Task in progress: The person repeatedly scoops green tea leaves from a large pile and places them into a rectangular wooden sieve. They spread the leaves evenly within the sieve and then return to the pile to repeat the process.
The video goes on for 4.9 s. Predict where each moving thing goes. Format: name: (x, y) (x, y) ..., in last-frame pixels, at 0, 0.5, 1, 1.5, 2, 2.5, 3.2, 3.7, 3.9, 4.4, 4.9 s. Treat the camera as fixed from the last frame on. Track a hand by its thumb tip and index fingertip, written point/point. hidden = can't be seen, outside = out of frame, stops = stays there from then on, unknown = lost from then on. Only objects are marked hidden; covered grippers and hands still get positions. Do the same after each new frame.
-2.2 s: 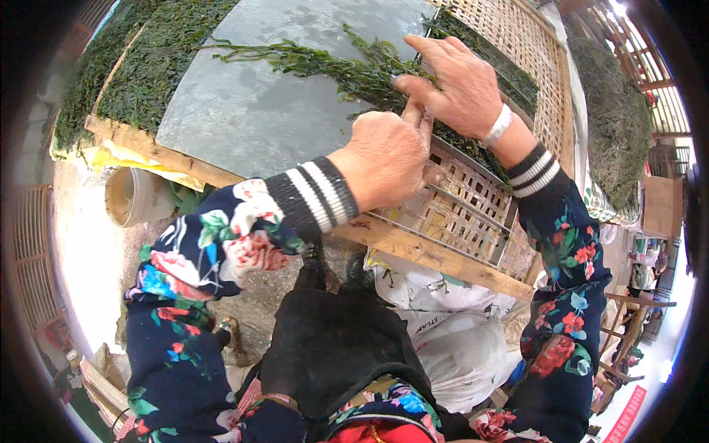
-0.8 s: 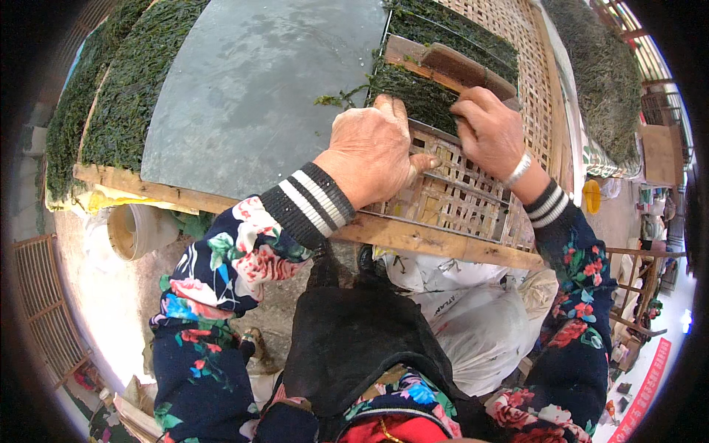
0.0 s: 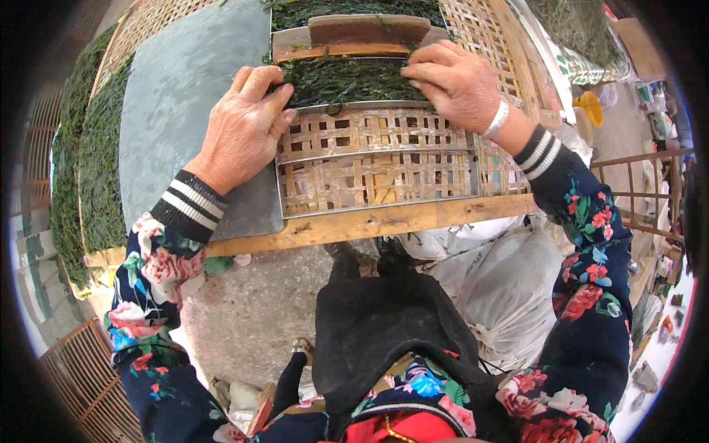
wooden press block with handle: (361, 35) (361, 35) (361, 35) (361, 35) (361, 35) (361, 35) (361, 35) (361, 35) (361, 35) (342, 75) (369, 80)
bunch of green leaf strands: (349, 81) (336, 84) (351, 85) (354, 88) (347, 90) (356, 88) (336, 88) (356, 86) (351, 92) (351, 92) hidden
left hand: (282, 114)/(285, 92) (275, 105)/(279, 95) (284, 116)/(288, 89) (276, 120)/(280, 96) (275, 120)/(279, 96) (278, 120)/(281, 96) (285, 115)/(285, 94) (287, 116)/(286, 94) (287, 116)/(288, 92) (291, 108)/(290, 82) (322, 136)/(319, 117)
right hand: (417, 82)/(407, 75) (350, 110)/(340, 92) (434, 92)/(429, 70) (443, 96)/(437, 80) (434, 119)/(425, 97) (443, 102)/(440, 83) (368, 124)/(352, 91) (437, 110)/(429, 84) (405, 52)/(402, 14) (390, 74)/(387, 54) (403, 87)/(407, 71)

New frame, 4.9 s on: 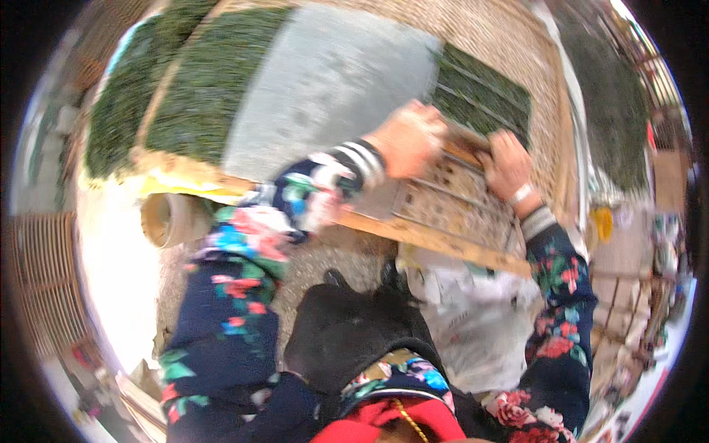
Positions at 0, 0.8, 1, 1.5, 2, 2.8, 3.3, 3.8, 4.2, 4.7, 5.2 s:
wooden press block with handle: (463, 138) (499, 165) hidden hidden hidden hidden hidden hidden hidden hidden hidden
bunch of green leaf strands: hidden hidden hidden hidden hidden hidden hidden hidden (101, 116) (102, 110) (86, 82)
large tangled clump of green leaves: hidden hidden hidden (105, 115) (93, 116) (55, 101) (55, 107) (57, 118) (64, 118) (95, 148) (95, 148)
left hand: (420, 162)/(424, 147) (154, 111)/(119, 107) (146, 117)/(110, 120) (128, 113)/(110, 104) (102, 112)/(94, 103) unknown
right hand: (482, 154)/(490, 144) (493, 150)/(512, 132) (366, 134)/(383, 91) (326, 135)/(349, 90) (325, 132)/(347, 91) (318, 121)/(344, 92) (96, 116)/(87, 99) (127, 126)/(141, 118) (102, 124)/(105, 122) (92, 102)/(103, 98) (69, 66)/(73, 64)

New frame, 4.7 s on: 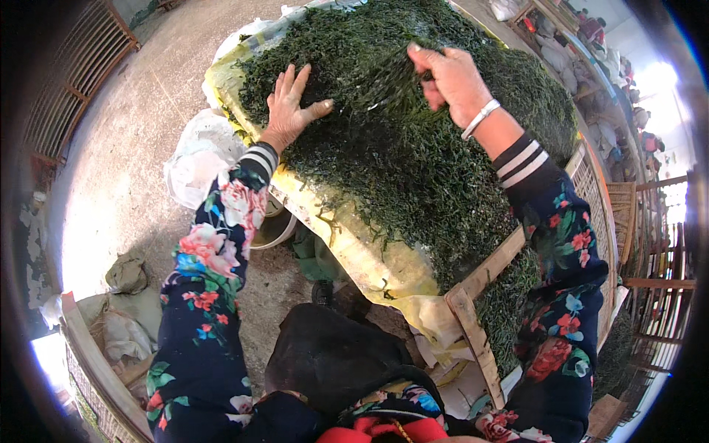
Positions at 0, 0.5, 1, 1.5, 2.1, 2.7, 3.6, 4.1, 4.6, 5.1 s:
bunch of green leaf strands: (401, 80) (426, 2) (478, 48) (546, 149) (507, 212) (507, 123) (473, 73) (507, 69) (537, 25) (527, 76)
large tangled clump of green leaves: (327, 116) (327, 116) (327, 116) (404, 72) (408, 58) (438, 3) (365, 114) hidden hidden hidden
left hand: (334, 104)/(307, 63) (345, 118)/(315, 73) (358, 140)/(335, 67) (374, 100)/(411, 66) (369, 11)/outside outside (362, 112)/(350, 59) (356, 113)/(350, 61) (359, 115)/(349, 63) (332, 110)/(344, 71)
right hand: (406, 46)/(420, 69) outside (504, 10)/(508, 23) (571, 135)/(567, 145) (522, 190)/(517, 197) (503, 95)/(498, 95) (505, 24)/(506, 37) (529, 21)/(522, 21) outside/(564, 1) (562, 49)/(552, 20)

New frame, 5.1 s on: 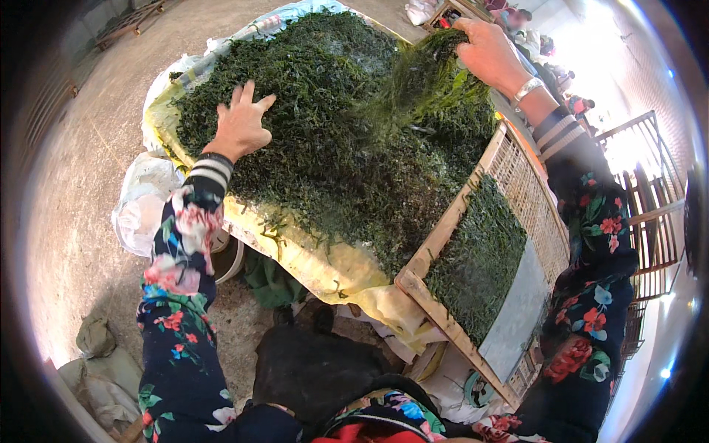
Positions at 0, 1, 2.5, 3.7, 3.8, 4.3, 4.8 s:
bunch of green leaf strands: (432, 72) (367, 110) (422, 98) (441, 81) (441, 83) (424, 85) (495, 63)
left hand: (260, 136)/(268, 98) (363, 66)/(376, 69) (406, 130)/(403, 125) (358, 207)/(359, 182) (361, 200)/(350, 189) (410, 124)/(404, 123) (360, 174)/(358, 169)
right hand: (462, 41)/(452, 18) (370, 181)/(368, 139) (444, 89)/(443, 95) (480, 23)/(480, 36) (473, 35)/(475, 48) (454, 64)/(449, 75) (567, 4)/(568, 17)

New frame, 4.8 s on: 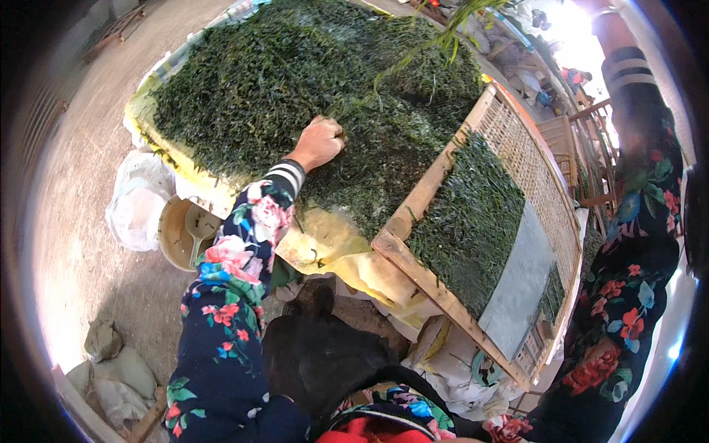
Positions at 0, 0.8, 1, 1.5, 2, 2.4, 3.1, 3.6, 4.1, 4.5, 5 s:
bunch of green leaf strands: (465, 17) (517, 142) (540, 232) (527, 314) (533, 325) (531, 331) stops
left hand: (339, 143)/(338, 139) (481, 172)/(474, 155) (505, 226)/(506, 212) (507, 290)/(515, 286) (514, 336)/(528, 316) (508, 338)/(523, 323) (513, 342)/(524, 322) (513, 340)/(524, 323) (512, 338)/(526, 323) (511, 337)/(523, 319) (512, 339)/(519, 318)
right hand: outside (545, 156)/(542, 147) (555, 251)/(553, 243) (534, 326)/(534, 320) (541, 327)/(540, 325) (544, 333)/(546, 333) (541, 342)/(543, 340) (523, 337)/(527, 334) (526, 334)/(528, 332) (533, 339)/(537, 338) (535, 346)/(538, 344)

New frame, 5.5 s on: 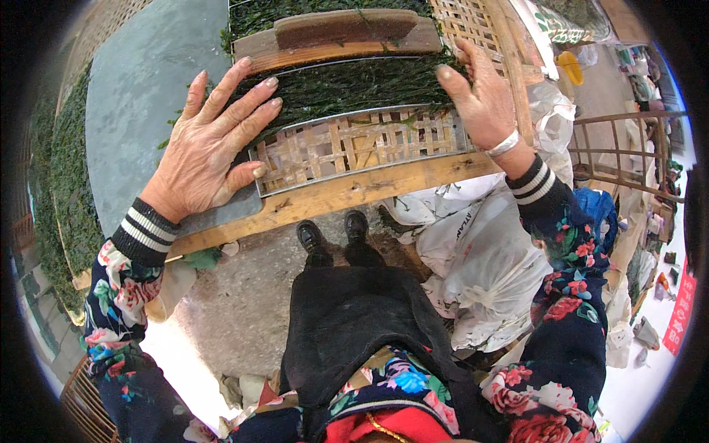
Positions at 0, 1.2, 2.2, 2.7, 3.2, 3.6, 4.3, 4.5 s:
bunch of green leaf strands: (349, 86) (330, 78) (330, 78) (330, 78) (330, 78) (330, 78) (330, 78) hidden
left hand: (271, 166)/(273, 99) (264, 159)/(269, 98) (260, 161)/(261, 97) (259, 159)/(261, 96) (265, 150)/(270, 93) (126, 152)/(129, 117) (103, 220)/(90, 219) (103, 218)/(91, 219)
right hand: (440, 76)/(455, 45) (396, 127)/(390, 76) (422, 117)/(412, 80) (435, 108)/(433, 68) (456, 85)/(467, 55) (374, 83)/(367, 47) (75, 164)/(61, 155) (92, 170)/(70, 163)

